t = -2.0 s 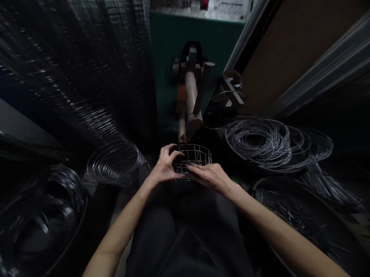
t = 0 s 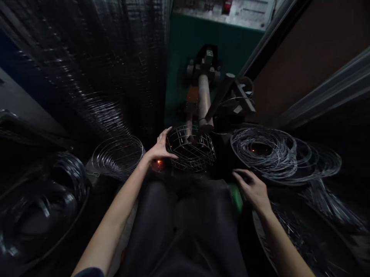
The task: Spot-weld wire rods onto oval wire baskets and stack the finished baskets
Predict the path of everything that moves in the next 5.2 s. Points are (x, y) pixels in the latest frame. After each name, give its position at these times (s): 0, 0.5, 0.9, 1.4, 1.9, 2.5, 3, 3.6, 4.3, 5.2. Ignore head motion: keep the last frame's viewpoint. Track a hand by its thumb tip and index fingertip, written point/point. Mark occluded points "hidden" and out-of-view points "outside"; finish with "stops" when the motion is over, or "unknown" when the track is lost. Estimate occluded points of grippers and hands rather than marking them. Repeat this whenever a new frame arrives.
oval wire basket frame: (191, 148) (189, 147) (188, 157) (192, 159) (189, 161) (189, 176) (197, 175) (194, 157) (191, 154) (189, 147)
short wire rod: hidden hidden hidden hidden hidden (228, 215) (198, 180) hidden hidden hidden
left hand: (179, 157)/(172, 126) (177, 153)/(165, 128) (175, 167)/(164, 140) (175, 173)/(166, 141) (177, 174)/(163, 143) (186, 189)/(189, 158) (193, 188)/(195, 162) (188, 168)/(188, 143) (188, 161)/(185, 131) (180, 154)/(171, 124)

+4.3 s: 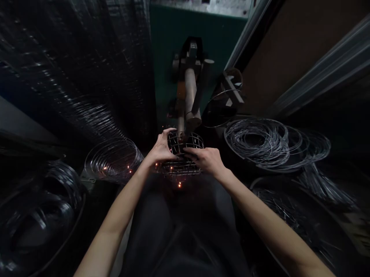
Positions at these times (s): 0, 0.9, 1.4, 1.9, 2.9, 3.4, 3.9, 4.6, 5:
oval wire basket frame: (183, 152) (182, 146) (177, 148) (182, 161) (184, 156) (181, 150) (177, 145) (177, 144) (180, 140)
left hand: (180, 160)/(175, 131) (172, 154)/(161, 124) (169, 159)/(153, 132) (181, 175)/(180, 150) (181, 165)/(179, 141) (181, 155)/(177, 132) (180, 145)/(176, 122) (169, 123)/(170, 122) (171, 138)/(170, 139)
right hand: (187, 155)/(184, 149) (217, 153)/(209, 156) (217, 193)/(214, 191) (188, 172)/(184, 166) (191, 162)/(184, 160) (191, 152)/(183, 149) (191, 141)/(191, 140) unknown

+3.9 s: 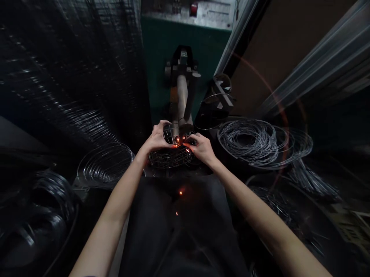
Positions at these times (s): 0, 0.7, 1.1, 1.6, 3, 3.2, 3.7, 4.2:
oval wire basket frame: (172, 147) (172, 146) (175, 142) (173, 177) hidden (182, 201) (186, 211) (192, 210)
left hand: (175, 147)/(170, 125) (164, 126)/(165, 125) (167, 140)/(166, 141) (136, 176)/(136, 176) (123, 172)/(123, 173) (144, 177)/(145, 170) (159, 182)/(160, 174) (148, 176)/(159, 170)

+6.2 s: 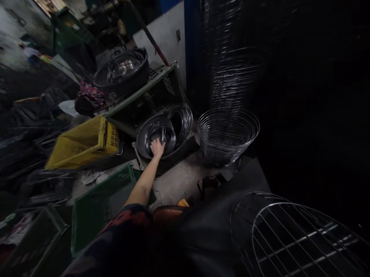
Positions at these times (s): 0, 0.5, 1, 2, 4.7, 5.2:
oval wire basket frame: hidden (289, 260) (280, 246) (266, 236) (246, 188) (265, 202)

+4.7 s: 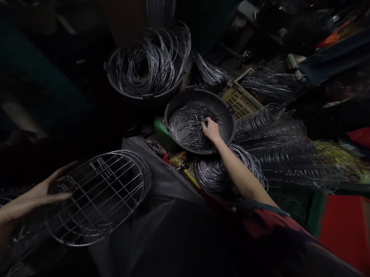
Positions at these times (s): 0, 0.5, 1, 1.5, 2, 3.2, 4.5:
oval wire basket frame: (98, 198) (99, 191) (99, 184) (97, 183) (77, 181) (43, 172) (25, 159)
short wire rod: hidden hidden (182, 143) (116, 187) (75, 190) hidden hidden
right hand: (202, 123)/(201, 123) (198, 130)/(196, 128) (180, 141)/(181, 142) (116, 191)/(118, 184) (86, 192)/(76, 192) (50, 178)/(46, 175) (126, 163)/(134, 164)

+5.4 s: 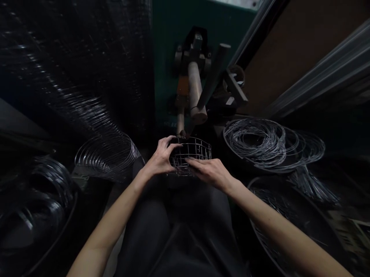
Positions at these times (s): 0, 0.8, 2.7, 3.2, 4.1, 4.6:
oval wire basket frame: (190, 156) (187, 155) hidden hidden (193, 168) (183, 161)
short wire rod: hidden hidden hidden hidden (202, 171) (186, 161)
left hand: (181, 169)/(182, 146) (180, 163)/(179, 137) unknown
right hand: (192, 168)/(184, 159) (192, 157)/(183, 151) (259, 203)/(262, 203) (269, 201)/(265, 196) (203, 175)/(200, 174) (194, 170)/(185, 161)

